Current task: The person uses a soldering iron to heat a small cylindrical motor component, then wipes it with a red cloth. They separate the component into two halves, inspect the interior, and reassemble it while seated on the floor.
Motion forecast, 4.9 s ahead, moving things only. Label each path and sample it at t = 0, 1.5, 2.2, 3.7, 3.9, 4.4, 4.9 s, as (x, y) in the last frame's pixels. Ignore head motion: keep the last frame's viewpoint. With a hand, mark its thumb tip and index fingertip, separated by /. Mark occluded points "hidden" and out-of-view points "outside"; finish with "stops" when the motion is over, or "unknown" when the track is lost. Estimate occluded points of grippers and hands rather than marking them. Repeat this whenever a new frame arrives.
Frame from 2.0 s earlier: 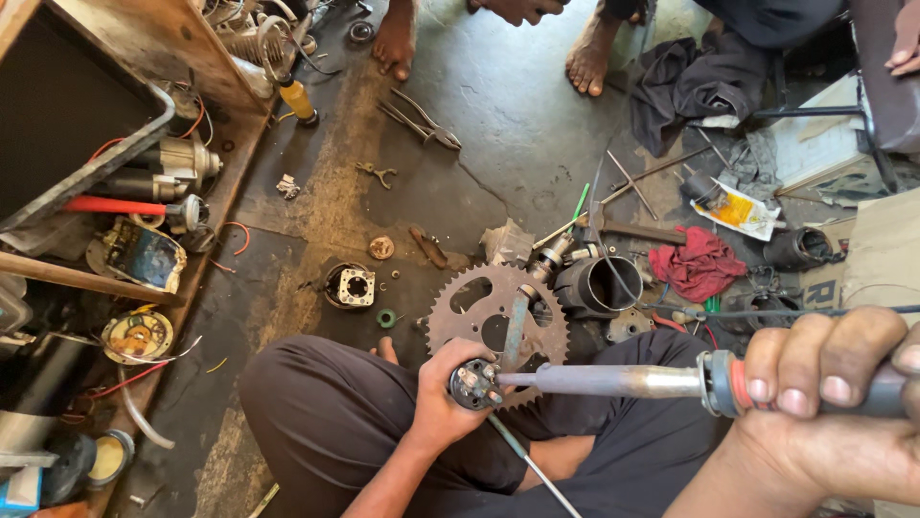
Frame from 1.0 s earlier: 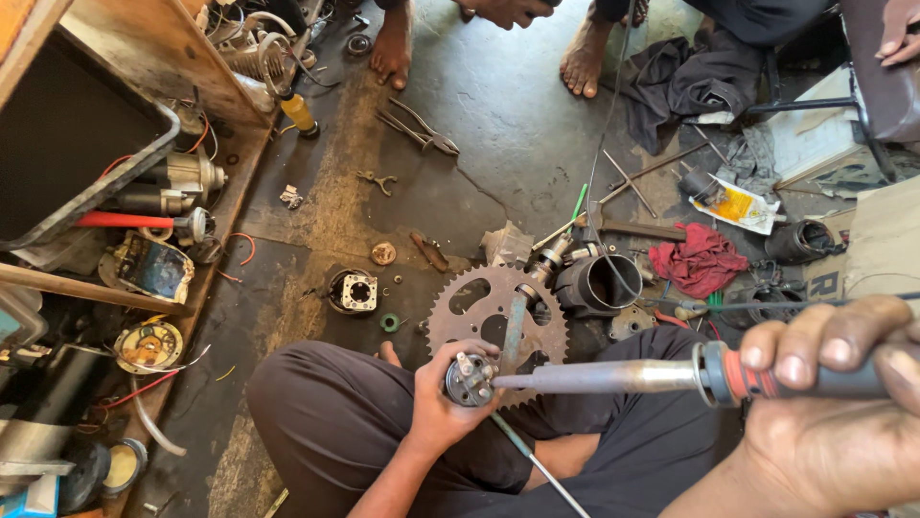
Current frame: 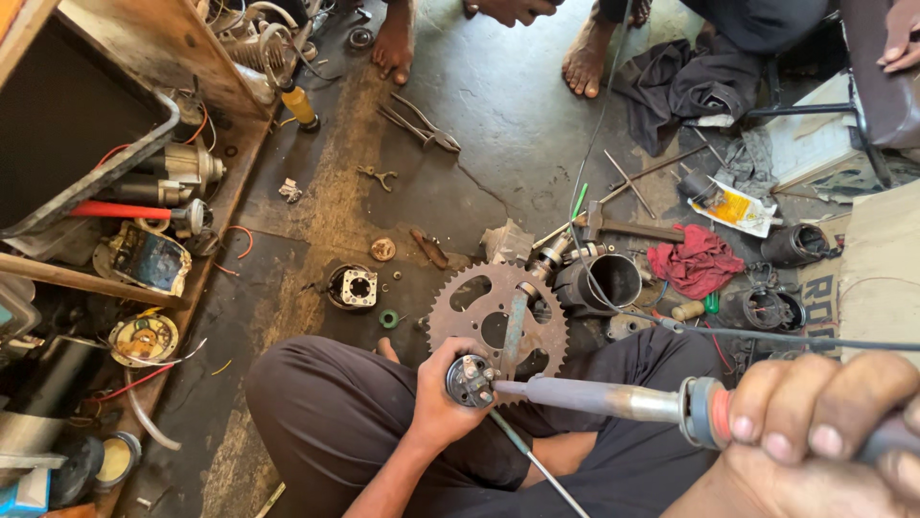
soldering iron with red collar: (678, 410) (844, 453) (824, 450) (706, 428) (709, 425) (677, 427) (665, 418)
cylindrical metal solenoid body: (464, 380) (442, 333) (481, 347) (485, 352) (489, 355) (477, 352) (477, 355)
black solenoid end cap: (473, 383) (458, 312) (493, 350) (500, 356) (503, 358) (487, 356) (486, 358)
left hand: (492, 387)/(480, 354) (472, 340)/(453, 294) (499, 385)/(491, 322) (507, 387)/(499, 329) (509, 386)/(498, 331) (500, 386)/(480, 322) (497, 388)/(478, 325)
right hand: outside/(851, 455) outside outside/(902, 491) (853, 493)/(823, 478) (903, 486)/(845, 460) outside/(876, 474) (912, 485)/(829, 480)

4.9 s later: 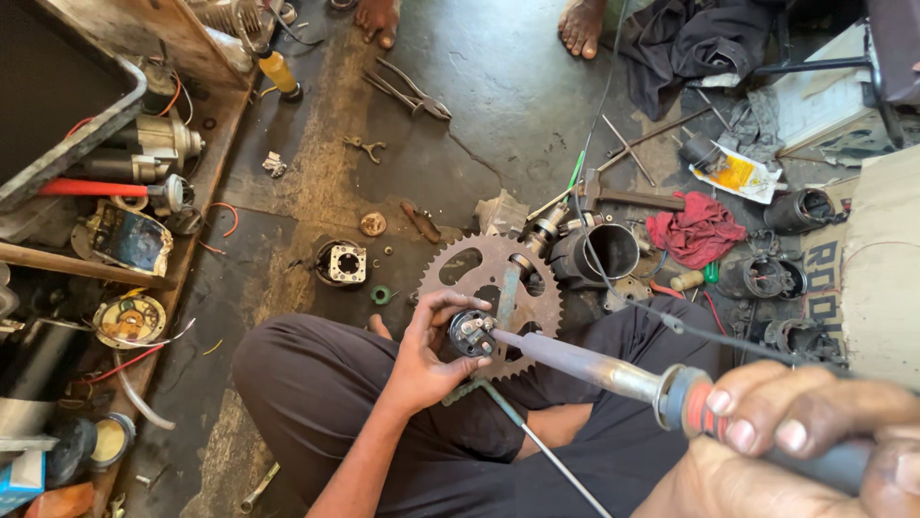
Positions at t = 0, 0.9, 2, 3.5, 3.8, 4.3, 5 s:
soldering iron with red collar: (658, 393) (662, 338) (679, 370) (666, 355) (659, 360) (690, 366) (679, 368)
black solenoid end cap: (474, 334) (484, 340) (492, 339) (483, 339) stops
left hand: (486, 364)/(465, 299) (492, 369)/(472, 309) (505, 361)/(494, 305) (494, 350)/(487, 317) stops
right hand: outside/(832, 457) (853, 312)/(821, 353) (896, 351)/(909, 366) (864, 349)/(816, 389) (854, 398)/(821, 395) (910, 424)/(859, 419) (890, 414)/(839, 424)

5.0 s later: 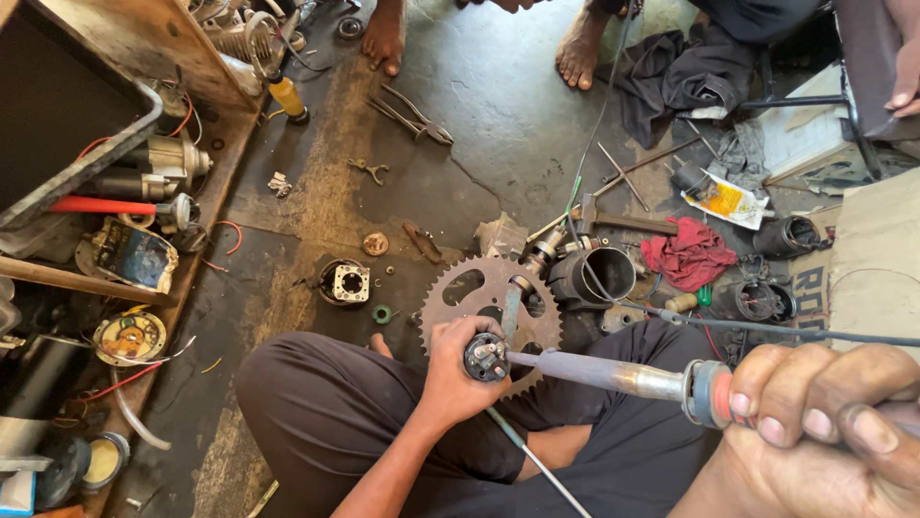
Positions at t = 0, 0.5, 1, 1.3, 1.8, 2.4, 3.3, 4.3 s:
soldering iron with red collar: (683, 388) (674, 390) (677, 340) (683, 355) (691, 375) (676, 351) (686, 374) (699, 374)
cylindrical metal solenoid body: (480, 355) (481, 352) (482, 353) (485, 351) (488, 353) (493, 352) (496, 343) (497, 343)
black solenoid end cap: (487, 358) (487, 355) (489, 356) (492, 354) (495, 355) (500, 357) (503, 347) (503, 346)
left hand: (501, 370)/(495, 339) (504, 371)/(496, 338) (504, 369)/(498, 339) (506, 369)/(502, 338) (509, 369)/(505, 337) (513, 371)/(511, 337) (518, 356)/(515, 324) (523, 355)/(516, 327)
right hand: (881, 432)/(834, 442) (877, 431)/(841, 428) (858, 326)/(875, 310) (862, 347)/(876, 339) (877, 377)/(856, 399) (840, 363)/(883, 317) (862, 393)/(823, 423) (872, 415)/(842, 429)

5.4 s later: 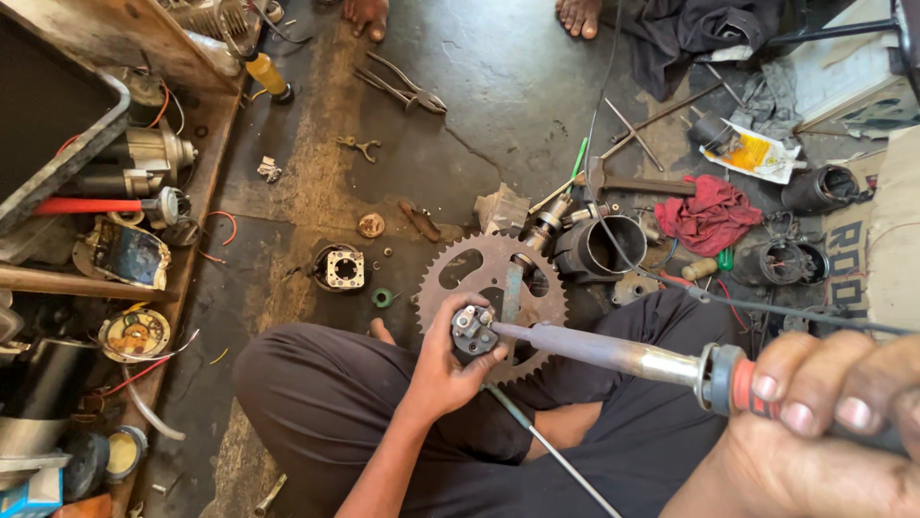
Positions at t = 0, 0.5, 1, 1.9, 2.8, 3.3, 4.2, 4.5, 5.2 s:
soldering iron with red collar: (699, 374) (702, 394) (696, 397) (753, 423) (703, 470) (568, 223) (496, 92) (469, 117) (476, 145)
cylindrical metal solenoid body: (469, 328) (471, 334) (492, 333) (491, 331) (475, 345) (469, 360) (458, 337) (463, 330) (475, 339)
black solenoid end cap: (474, 329) (477, 336) (501, 339) (495, 337) (484, 350) (480, 366) (452, 359) (454, 358) (465, 367)
left hand: (508, 351)/(484, 303) (503, 344)/(489, 314) (514, 342)/(503, 312) (518, 338)/(504, 308) (522, 364)/(491, 320) (513, 370)/(482, 330) (489, 358)/(448, 323) (494, 357)/(447, 322) (499, 364)/(460, 330)
right hand: outside/(875, 438) outside/(861, 479) (891, 517)/(871, 500) outside/(894, 506) outside/(895, 513) unknown

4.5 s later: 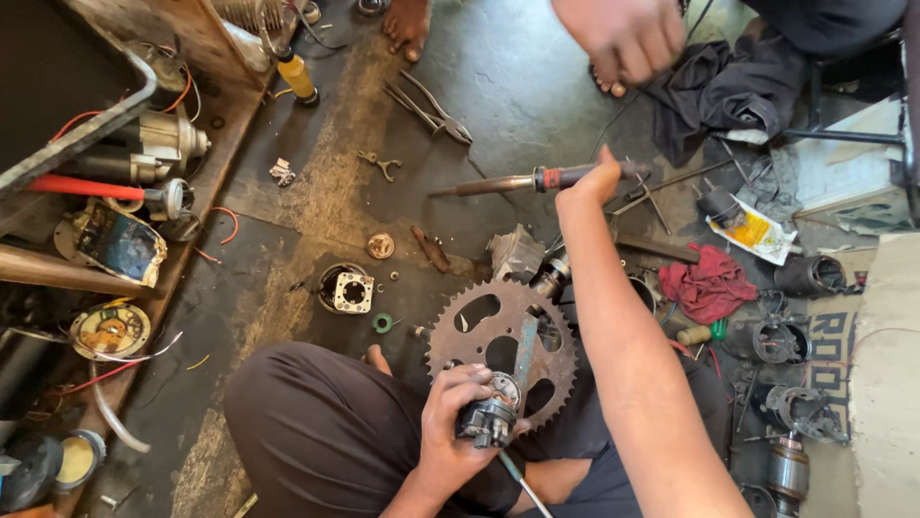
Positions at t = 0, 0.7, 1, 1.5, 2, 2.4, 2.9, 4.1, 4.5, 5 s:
soldering iron with red collar: (532, 181) (533, 208) (379, 104) (379, 104) (379, 104) (379, 104) (379, 104) hidden hidden hidden
cylindrical metal solenoid body: (497, 397) (508, 407) (501, 422) (503, 427) (497, 419) (491, 424) (484, 427) (502, 422) (488, 412) (492, 421)
black solenoid end cap: (486, 426) (484, 428) (488, 421) (491, 417) (500, 418) (502, 416) (509, 419) (742, 364) (661, 344) (651, 376)
small copper terminal bolt: hidden hidden hidden hidden hidden hidden hidden (703, 370) (649, 362) (644, 395)
copper contact plate with pin: hidden hidden hidden hidden hidden hidden hidden (521, 412) (495, 408) (498, 421)
left hand: (525, 429)/(485, 388) (527, 434)/(497, 398) (522, 446)/(491, 410) (511, 464)/(493, 421) (503, 442)/(454, 388) (489, 451)/(456, 387) (482, 450)/(454, 390) (537, 453)/(515, 388) (512, 448)/(495, 379) (515, 455)/(501, 389)
right hand: (621, 117)/(609, 126) (588, 176)/(570, 173) (626, 316)/(619, 282) (508, 500)/(550, 441) (485, 473)/(509, 442) (479, 472)/(502, 452) (478, 476)/(498, 458) (740, 450)/(743, 393) (693, 385)/(645, 369) (679, 415)/(625, 385)

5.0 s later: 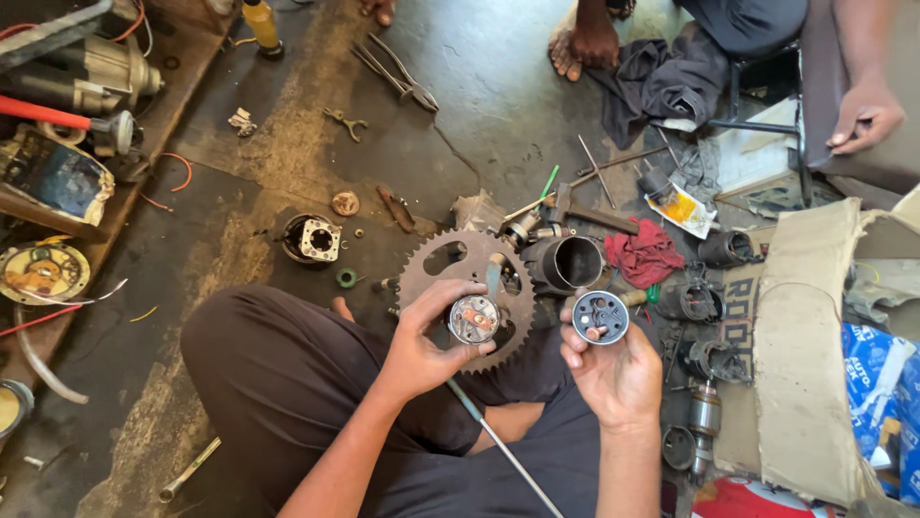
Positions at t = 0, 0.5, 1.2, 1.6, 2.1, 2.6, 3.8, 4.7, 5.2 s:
cylindrical metal solenoid body: (471, 319) (469, 326) (453, 287) (455, 282) (455, 280) (508, 324) (425, 315) (454, 332) (450, 326)
black solenoid end cap: (599, 317) (587, 273) (469, 174) (447, 179) stops
small copper terminal bolt: (594, 332) (579, 291) (394, 123) stops
copper contact plate with pin: (477, 319) (474, 326) (458, 286) (459, 281) (458, 279) (511, 324) (428, 314) (461, 329) (465, 324)
left hand: (491, 350)/(480, 290) (484, 355)/(476, 296) (472, 315)/(461, 261) (473, 308)/(463, 257) (474, 307)/(463, 249) (525, 360)/(522, 286) (442, 350)/(440, 276) (456, 353)/(468, 295) (453, 352)/(464, 289)
right hand: (629, 316)/(584, 297) (608, 263)/(568, 253) (447, 143)/(454, 136) (434, 154)/(440, 128) (555, 308)/(559, 298) (479, 323)/(482, 301) (521, 224)/(532, 205) (462, 346)/(471, 323) (473, 336)/(480, 317)

